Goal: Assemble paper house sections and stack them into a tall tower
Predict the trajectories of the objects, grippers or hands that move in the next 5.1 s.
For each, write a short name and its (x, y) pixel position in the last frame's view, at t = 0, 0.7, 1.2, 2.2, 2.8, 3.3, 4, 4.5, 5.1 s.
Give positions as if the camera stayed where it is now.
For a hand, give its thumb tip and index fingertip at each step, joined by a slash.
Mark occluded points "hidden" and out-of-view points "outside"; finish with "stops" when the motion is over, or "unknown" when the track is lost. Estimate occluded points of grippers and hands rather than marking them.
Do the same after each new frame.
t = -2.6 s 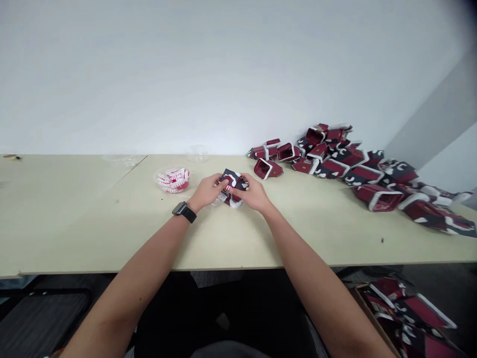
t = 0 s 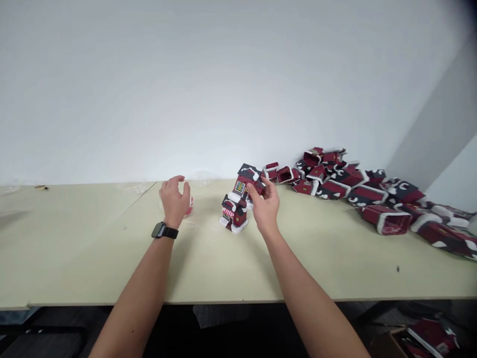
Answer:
red paper house with dark snowy roof: (248, 184) (246, 187) (246, 188) (248, 188) (248, 187) (244, 186) (237, 190) stops
red and white striped awning strip: hidden hidden hidden (197, 189) (210, 194) (221, 196) (226, 196) stops
left hand: (186, 184)/(186, 180) (178, 203)/(180, 204) (175, 203)/(180, 202) (193, 188)/(198, 185) (213, 188)/(210, 193) (223, 191)/(224, 190) (228, 194)/(222, 193) (227, 193)/(220, 196) (228, 196)/(221, 199)
right hand: (248, 183)/(258, 178) (248, 185)/(257, 182) (248, 185)/(257, 183) (250, 185)/(258, 183) (251, 184)/(259, 183) (245, 187)/(258, 179) (234, 195)/(249, 183) (231, 197)/(245, 185) (233, 198)/(245, 186)

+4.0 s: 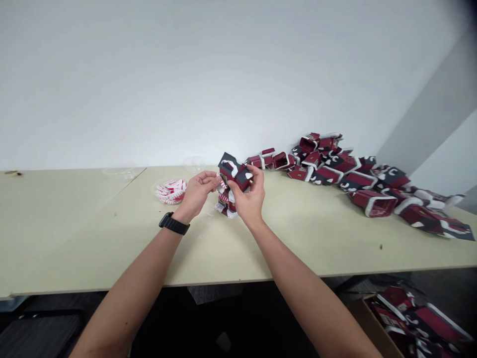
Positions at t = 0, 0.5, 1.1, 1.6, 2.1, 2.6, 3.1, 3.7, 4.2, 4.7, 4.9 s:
red paper house with dark snowy roof: (234, 174) (232, 175) (233, 175) (230, 177) (229, 177) (229, 175) (222, 175) (224, 178) stops
right hand: (230, 180)/(246, 167) (228, 182)/(242, 169) (230, 182)/(242, 170) (230, 182)/(241, 170) (231, 182)/(241, 170) (233, 181)/(243, 169) (226, 181)/(234, 170) (226, 185)/(234, 172) (222, 183)/(230, 170) stops

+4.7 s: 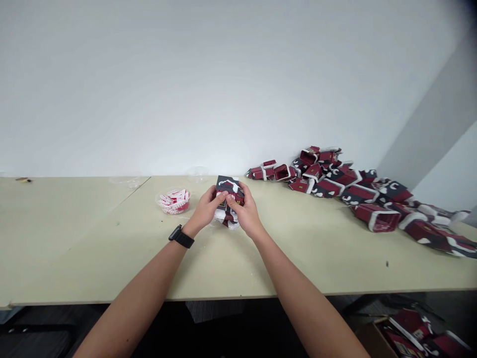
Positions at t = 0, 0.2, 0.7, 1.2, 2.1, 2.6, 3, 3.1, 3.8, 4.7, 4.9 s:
red paper house with dark snowy roof: (230, 192) (230, 192) (232, 191) (229, 189) (101, 180) outside outside outside outside stops
red and white striped awning strip: (227, 197) (227, 197) (230, 197) (227, 194) hidden hidden hidden outside hidden hidden hidden
left hand: (228, 191)/(226, 193) (229, 191)/(226, 193) (231, 193)/(228, 191) (227, 191)/(226, 189) (135, 174)/(118, 182) (28, 225)/outside unknown
right hand: (225, 193)/(233, 183) (225, 193)/(233, 183) (228, 196)/(236, 183) (233, 190)/(236, 180) (239, 193)/(238, 189) (237, 194)/(235, 191) (239, 195)/(238, 190) (239, 195)/(238, 190) stops

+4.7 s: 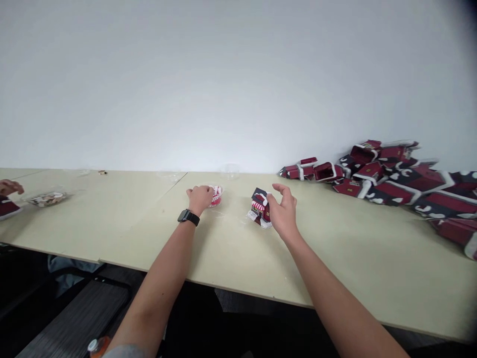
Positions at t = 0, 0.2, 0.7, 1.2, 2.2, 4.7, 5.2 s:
red paper house with dark snowy roof: hidden hidden hidden hidden hidden (356, 170) (333, 179)
left hand: (210, 189)/(211, 199) (211, 190)/(210, 199) (216, 191)/(211, 199) (217, 187)/(216, 187) stops
right hand: (270, 195)/(272, 187) (270, 195)/(271, 187) (268, 201)/(271, 187) (267, 202)/(270, 187) (288, 172)/(290, 162) (362, 155)/(370, 155) (338, 167)/(332, 172)

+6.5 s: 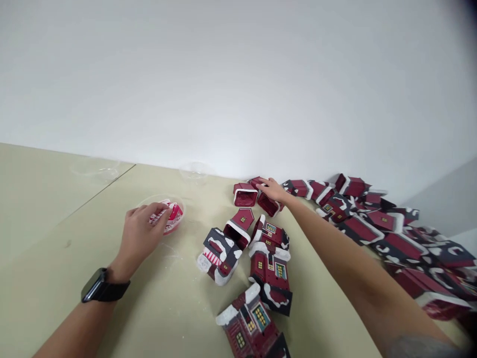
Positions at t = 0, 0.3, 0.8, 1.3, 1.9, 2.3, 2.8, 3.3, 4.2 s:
red and white striped awning strip: (163, 212) (164, 214) (163, 213) (164, 213) (164, 213) (167, 211) (166, 207) (185, 217) (185, 219)
red paper house with dark snowy roof: (252, 326) (252, 326) (252, 326) (252, 326) (252, 326) (252, 326) (252, 326) (252, 326) (250, 299)
red paper house with dark snowy roof: (244, 195) (240, 198) (231, 203) stops
red paper house with dark snowy roof: (258, 189) (256, 191) (256, 202) stops
red paper house with dark snowy roof: (270, 208) (269, 210) (275, 217) stops
red paper house with dark snowy roof: (336, 208) (336, 208) (329, 211) (322, 214) (308, 228) (326, 264) stops
left hand: (170, 210)/(169, 211) (170, 211)/(170, 212) (170, 210)/(169, 210) (172, 210)/(170, 210) (171, 210)/(170, 211) (173, 211)/(174, 207) (164, 211)/(173, 202) (186, 220)/(191, 214) (190, 222)/(192, 215)

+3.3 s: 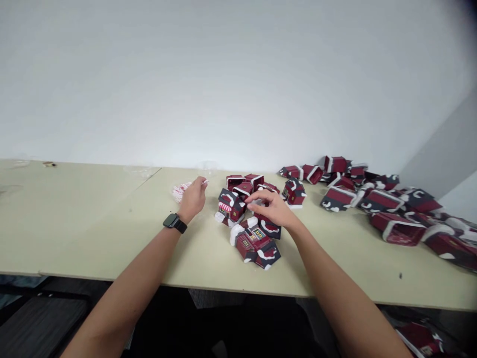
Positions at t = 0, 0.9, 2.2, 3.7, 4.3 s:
red and white striped awning strip: (203, 183) (204, 185) (201, 183) (233, 195) hidden
red paper house with dark snowy roof: (255, 243) (248, 217) (273, 181) (246, 185) (262, 176)
left hand: (205, 183)/(207, 183) (207, 186)/(208, 184) (206, 183)/(209, 182) (232, 193)/(231, 191) unknown
right hand: (248, 205)/(247, 204) (260, 199)/(260, 200) (287, 177)/(283, 173) (239, 207)/(259, 183) (250, 196)/(274, 178)

